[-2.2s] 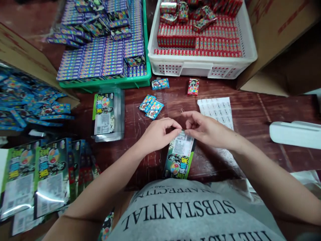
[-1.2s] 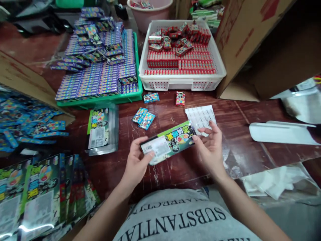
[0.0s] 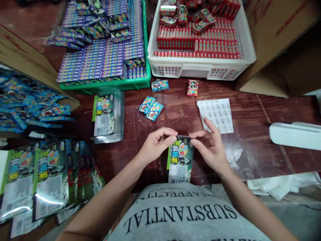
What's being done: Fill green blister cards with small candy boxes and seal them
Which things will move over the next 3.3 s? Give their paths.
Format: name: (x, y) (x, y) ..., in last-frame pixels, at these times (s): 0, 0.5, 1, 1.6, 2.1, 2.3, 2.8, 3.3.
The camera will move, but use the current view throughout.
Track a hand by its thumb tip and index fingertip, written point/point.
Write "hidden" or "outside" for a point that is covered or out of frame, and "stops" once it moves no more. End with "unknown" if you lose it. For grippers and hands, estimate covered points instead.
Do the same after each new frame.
green blister card: (180, 159) (179, 163) (181, 168) (156, 164) (36, 195) (34, 207) (99, 192) (144, 162)
stack of filled green blister cards: (52, 179) (52, 179) (52, 179) (52, 179) (54, 196) (51, 208) (113, 201) (164, 185)
left hand: (175, 138)/(176, 137) (177, 140)/(176, 139) (180, 147)/(179, 145) (113, 175)/(104, 161) outside/(46, 226) (31, 231)/(46, 223) (80, 229)/(100, 211) (131, 178)/(150, 185)
right hand: (192, 142)/(203, 119) (190, 138)/(199, 114) (191, 150)/(191, 148) (156, 139)/(149, 131) (43, 163)/(59, 150) (36, 177)/(63, 165) (117, 176)/(127, 146) (173, 162)/(160, 154)

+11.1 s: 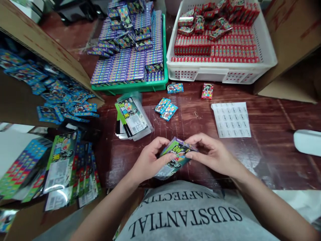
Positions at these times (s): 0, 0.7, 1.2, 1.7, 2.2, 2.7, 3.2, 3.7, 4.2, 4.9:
green blister card: (174, 158) (173, 159) (166, 151) (164, 152) (165, 160) (166, 155) (162, 152) (163, 153) (161, 157) (155, 158)
purple candy box: (184, 143) (180, 149) hidden hidden hidden (183, 142) (183, 144) (184, 146) (185, 148) (188, 134)
left hand: (175, 156)/(172, 148) (170, 160)/(168, 152) (166, 135)/(163, 134) (171, 142)/(169, 138) (172, 152)/(176, 145) (170, 166)/(170, 139) (166, 162)/(169, 137) (165, 163)/(171, 140) (161, 166)/(166, 143) (160, 165)/(162, 144)
right hand: (189, 157)/(186, 146) (192, 151)/(193, 155) (182, 152)/(183, 154) (182, 143)/(182, 132) (185, 152)/(182, 148) (189, 143)/(186, 139) (188, 146)/(184, 142) (186, 150)/(186, 152) (188, 153)/(189, 154) (179, 152)/(174, 152)

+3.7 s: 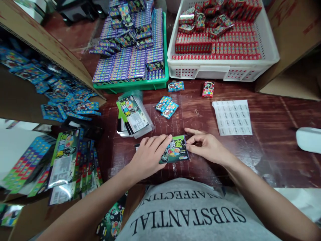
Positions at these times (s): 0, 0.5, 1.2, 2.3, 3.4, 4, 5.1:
green blister card: (163, 150) (161, 154) (156, 154) (166, 157) (159, 143) stops
purple candy box: (184, 143) (185, 146) (188, 131) (191, 130) (189, 130) (190, 149) (192, 143)
blue candy box: hidden hidden hidden hidden (202, 132) (204, 147) (207, 146)
left hand: (165, 160)/(171, 137) (161, 163)/(166, 140) (160, 162)/(162, 141) (167, 167)/(173, 147) (166, 159)/(166, 132) (165, 158)/(166, 133) (164, 157)/(165, 132)
right hand: (186, 147)/(186, 149) (188, 150)/(189, 152) (179, 149)/(174, 149) (183, 160)/(183, 162) (202, 146)/(190, 122) (200, 157)/(185, 138) (199, 157)/(191, 136)

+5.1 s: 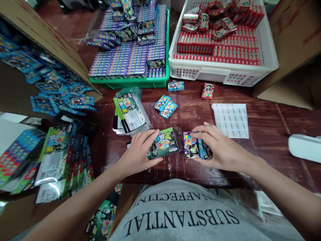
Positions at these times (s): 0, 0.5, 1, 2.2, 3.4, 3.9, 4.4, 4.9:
green blister card: (155, 145) (162, 150) (163, 147) (177, 153) (183, 155) (183, 155) (180, 153) (185, 158)
blue candy box: (204, 148) (191, 147) (190, 147) (188, 127) (192, 125) (189, 128) (182, 130) hidden
left hand: (160, 157)/(163, 132) (166, 162)/(170, 135) (169, 159)/(171, 134) (182, 153)/(173, 129) (181, 151)/(180, 129) (182, 151)/(174, 128) (176, 148)/(172, 132) (178, 134)/(176, 124)
right hand: (196, 159)/(189, 137) (188, 165)/(177, 133) (184, 166)/(177, 134) (189, 127)/(194, 121) (196, 126)/(196, 121) (191, 129)/(186, 127) (189, 138)/(194, 133) (196, 142)/(197, 131)

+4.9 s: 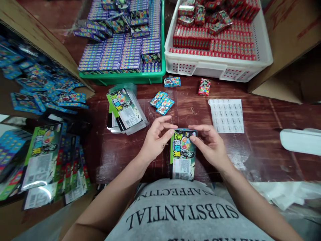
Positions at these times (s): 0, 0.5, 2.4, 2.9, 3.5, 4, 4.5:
green blister card: (183, 155) (188, 155) (136, 164) outside (4, 178) outside outside
left hand: (175, 131)/(174, 121) (185, 128)/(184, 130) (125, 171)/(129, 136) outside (0, 146)/(43, 149) outside outside
right hand: (194, 139)/(195, 127) (195, 129)/(196, 131) unknown

